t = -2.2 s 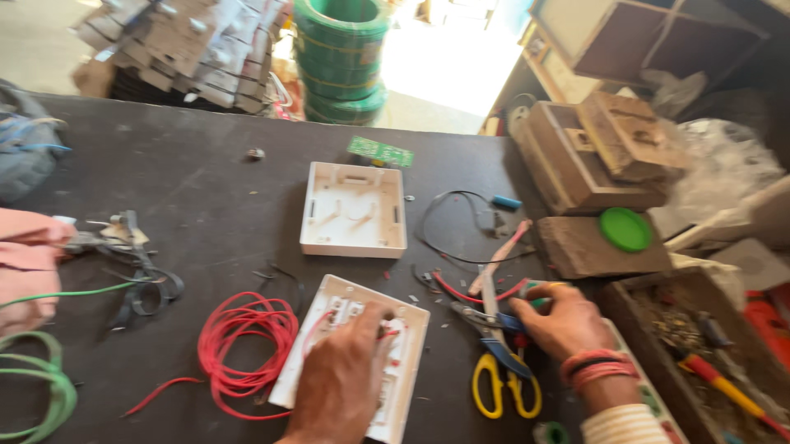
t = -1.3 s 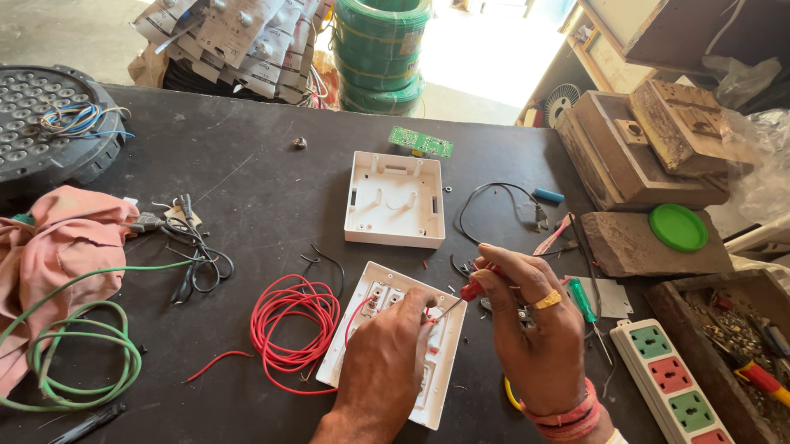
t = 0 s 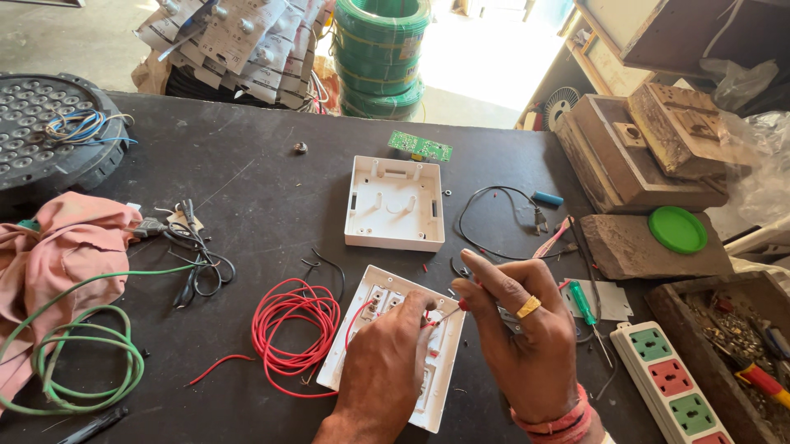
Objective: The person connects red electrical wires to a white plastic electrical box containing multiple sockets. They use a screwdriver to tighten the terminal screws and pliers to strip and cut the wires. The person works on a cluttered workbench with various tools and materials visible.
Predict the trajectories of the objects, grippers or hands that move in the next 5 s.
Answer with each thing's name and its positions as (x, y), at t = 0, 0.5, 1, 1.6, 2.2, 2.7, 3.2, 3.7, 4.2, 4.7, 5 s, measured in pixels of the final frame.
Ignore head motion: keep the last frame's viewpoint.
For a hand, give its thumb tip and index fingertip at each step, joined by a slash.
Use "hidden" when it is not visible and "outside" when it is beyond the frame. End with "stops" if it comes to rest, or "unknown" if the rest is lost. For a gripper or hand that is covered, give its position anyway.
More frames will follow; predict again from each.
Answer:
red-handled screwdriver: (467, 303) (472, 304) (464, 307) (464, 308) (490, 316) (484, 309) (478, 301) (473, 302) (464, 309) (466, 306) (473, 305)
left hand: (426, 327)/(425, 307) (427, 329)/(426, 308) (422, 329)/(425, 312) (423, 330)/(428, 311) (429, 331)/(428, 314) (429, 330)/(430, 323) (428, 329)/(429, 323) (427, 331)/(429, 321) (424, 338)/(430, 322) (427, 328)/(429, 326) (427, 300)/(407, 345)
right hand: (468, 287)/(468, 245) (467, 302)/(473, 258) (471, 296)/(472, 257) (466, 296)/(472, 256) (494, 289)/(498, 262) (488, 291)/(507, 265) (474, 291)/(497, 262) (468, 291)/(488, 264) (473, 311)/(474, 275) (473, 303)/(477, 268) (467, 305)/(480, 270)

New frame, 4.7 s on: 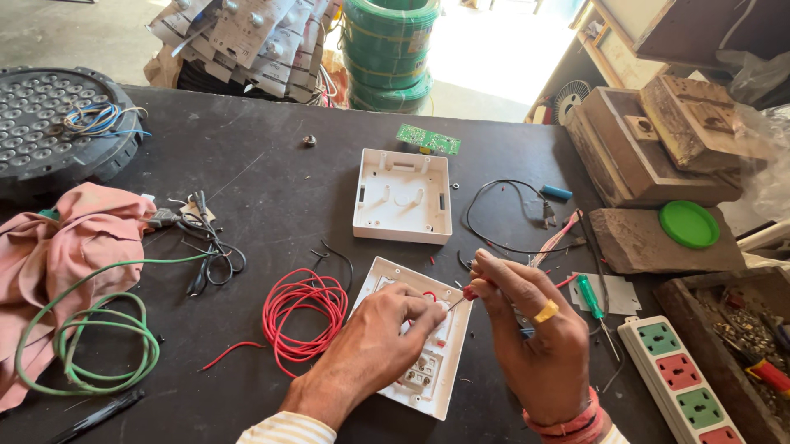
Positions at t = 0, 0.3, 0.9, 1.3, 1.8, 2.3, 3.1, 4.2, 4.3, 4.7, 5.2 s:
white socket faceplate: (401, 337) (401, 337) (404, 336) (402, 335) (408, 334) (408, 334) (403, 335) (406, 332) (402, 333) (396, 349) (394, 308)
red-handled screwdriver: (473, 291) (480, 290) (475, 291) (521, 295) (491, 329) (489, 327) (483, 322) (480, 327) (479, 327) (480, 330) (511, 299)
coil of red wire: (304, 318) (301, 319) (302, 315) (291, 284) (307, 303) (307, 306) (304, 311) (304, 307) (302, 309) (297, 323) (277, 306)
left hand: (434, 314)/(436, 313) (435, 286)/(414, 331) (421, 269)/(422, 300) (366, 314)/(353, 308) (367, 356)/(385, 344) (376, 345)/(387, 338) (424, 348)/(399, 334) (400, 322)/(386, 305) (409, 341)/(396, 327) (395, 371)/(409, 354) (388, 359)/(403, 334)
right hand: (480, 289)/(484, 254) (474, 291)/(487, 256) (493, 277)/(500, 250) (485, 280)/(497, 285) (450, 331)/(477, 336) (452, 326)/(474, 330) (449, 323)/(466, 320) (439, 339)/(467, 332) (440, 336)/(466, 335) (443, 334)/(462, 337) (481, 295)/(485, 299)

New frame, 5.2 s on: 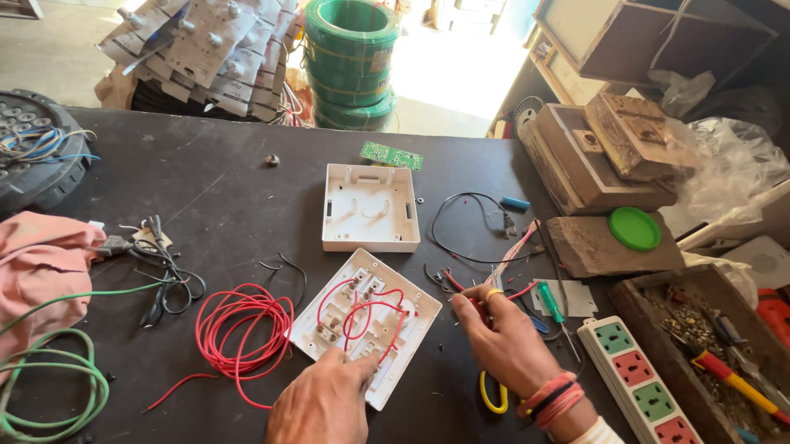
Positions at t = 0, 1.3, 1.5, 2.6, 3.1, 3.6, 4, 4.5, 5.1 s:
red-handled screwdriver: (479, 311) (435, 383) stops
coil of red wire: (244, 333) (248, 334) (245, 336) (231, 328) (227, 320) (227, 324) (220, 316) (235, 309) (230, 330)
yellow-handled scissors: (494, 376) (494, 376) (499, 360) hidden (348, 398) (349, 407) (373, 390) (476, 331) (494, 283)
blue-handled cutting pliers: (536, 324) (555, 330) (540, 330) (540, 330) (540, 330) (540, 330) (540, 330) (540, 330) (539, 318)
left hand: (362, 379)/(376, 353) (367, 376)/(352, 374) (364, 379)/(355, 369) (348, 355)/(337, 347) (341, 351)/(333, 344) (343, 349)/(333, 344) (321, 329)/(313, 322) (298, 355)/(288, 349) (340, 345)/(335, 316)
right hand: (451, 308)/(455, 312) (530, 339)/(559, 327) (503, 366)/(528, 352) unknown

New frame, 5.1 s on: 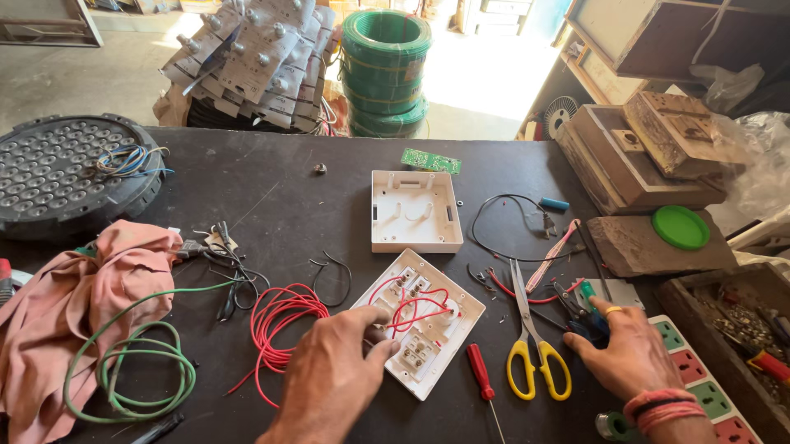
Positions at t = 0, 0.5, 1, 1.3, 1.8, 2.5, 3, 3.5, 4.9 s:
blue-handled cutting pliers: (585, 321) (586, 286) (499, 308) (494, 307) (496, 309) (484, 305) (523, 289) (482, 311) (479, 309)
short cut red wire: (417, 317) (440, 302) (449, 296) (456, 295) (458, 298) (457, 301) stops
left hand: (394, 344)/(386, 317) (444, 314)/(435, 304) (448, 300)/(448, 292) (457, 303)/(454, 287) (459, 307)/(455, 293) (457, 306)/(448, 298) (454, 311)/(444, 308) stops
right hand: (567, 338)/(597, 299) (588, 286)/(582, 269) (488, 322)/(493, 293) (489, 333)/(482, 281) (479, 327)/(480, 289) (474, 319)/(478, 318) (504, 300)/(507, 292) (473, 323)/(470, 303) (464, 327)/(467, 308)

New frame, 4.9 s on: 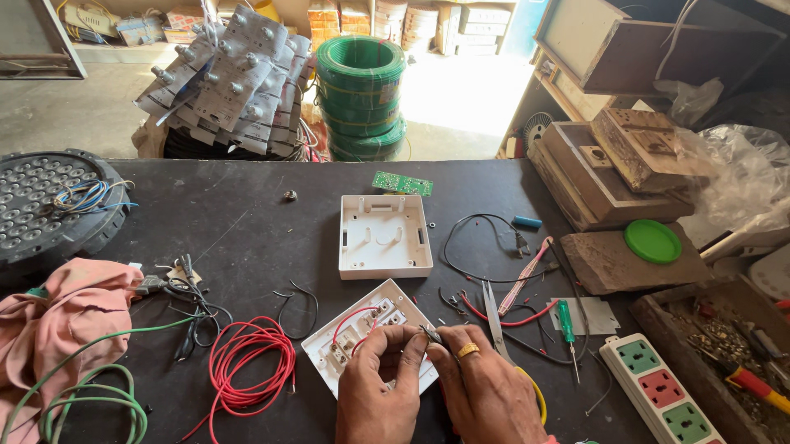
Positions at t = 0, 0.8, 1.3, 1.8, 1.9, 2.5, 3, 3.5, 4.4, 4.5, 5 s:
blue-handled cutting pliers: (438, 339) (446, 331) (444, 335) (437, 338) (437, 338) (449, 335) (526, 315) (489, 339) (486, 338) (498, 334) (508, 333)
short cut red wire: (422, 332) (421, 330) (417, 328) (418, 329) (419, 329) (425, 331) (406, 344) (404, 335) stops
left hand: (424, 334)/(417, 334) (420, 335)/(416, 332) (412, 330)/(418, 329) (413, 329)/(419, 335) (415, 327)/(422, 337) (423, 337)/(419, 337) (408, 356)/(403, 353) (366, 408)/(356, 379) (345, 388)/(346, 372) (343, 366)/(342, 355) (350, 356)/(347, 344)
right hand: (434, 354)/(438, 333) (438, 351)/(440, 315) (434, 349)/(445, 317) (433, 353)/(438, 321) (432, 357)/(435, 320) (451, 344)/(452, 324) (512, 307)/(519, 304) (467, 338)/(478, 319) (458, 344)/(473, 343) (483, 339)/(495, 338) (507, 352)/(528, 330)

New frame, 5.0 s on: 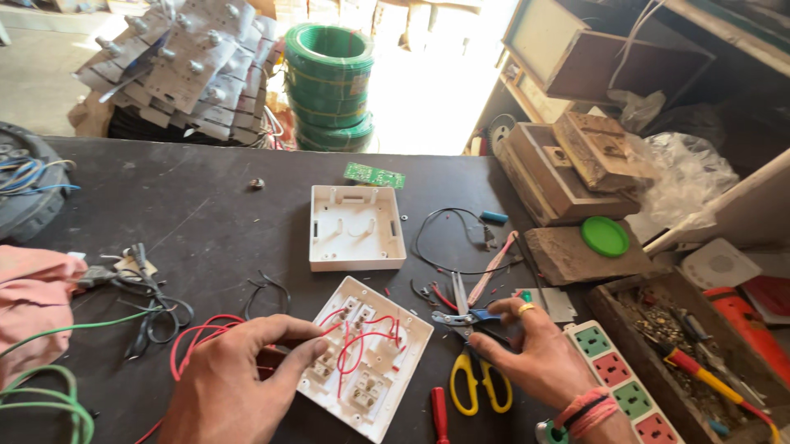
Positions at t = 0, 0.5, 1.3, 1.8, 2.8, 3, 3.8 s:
coil of red wire: (210, 349) (205, 349) (203, 354) (202, 358) (213, 358) (214, 358) (204, 369)
blue-handled cutting pliers: (474, 322) (488, 309) (372, 302) (364, 307) (366, 302) (365, 302) (497, 255)
left hand: (319, 347)/(315, 335) (329, 327)/(322, 320) (318, 296)/(320, 287) (331, 300)/(331, 293) (336, 303)/(336, 298) (337, 300)/(340, 297) (356, 318)/(350, 309)
right hand: (473, 340)/(493, 319) (477, 324)/(497, 302) (378, 325)/(370, 271) (362, 327)/(366, 277) (367, 317)/(370, 276) (368, 317)/(375, 277) (484, 248)/(476, 248)

